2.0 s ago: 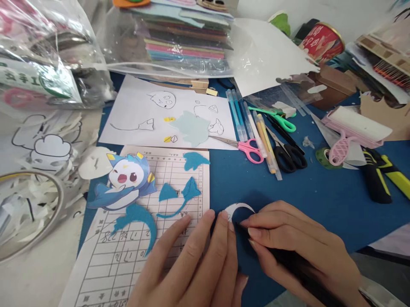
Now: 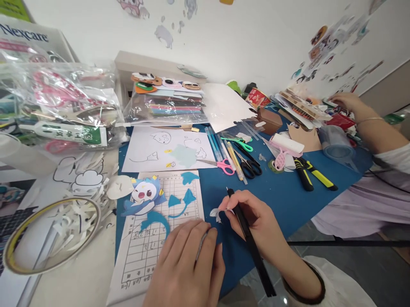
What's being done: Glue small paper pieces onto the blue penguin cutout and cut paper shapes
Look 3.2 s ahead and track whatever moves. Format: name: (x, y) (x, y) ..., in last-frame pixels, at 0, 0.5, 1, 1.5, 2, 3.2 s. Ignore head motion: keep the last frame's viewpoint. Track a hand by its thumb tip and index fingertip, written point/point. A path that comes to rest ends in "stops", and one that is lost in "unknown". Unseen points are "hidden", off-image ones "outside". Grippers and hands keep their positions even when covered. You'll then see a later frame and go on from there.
black craft knife: (251, 241) (274, 253) (269, 276) (259, 304) outside hidden
small curved white paper piece: (217, 212) (226, 220) (201, 240) (190, 259) (192, 262) (187, 289)
left hand: (212, 244)/(217, 232) (213, 243)/(211, 224) (194, 244)/(200, 250) (184, 268)/(188, 275) (188, 275)/(190, 285) (187, 289)/(189, 306)
right hand: (228, 210)/(228, 211) (237, 213)/(243, 214) (218, 229)/(227, 221) (199, 241)/(209, 228) (208, 245)/(222, 244) unknown

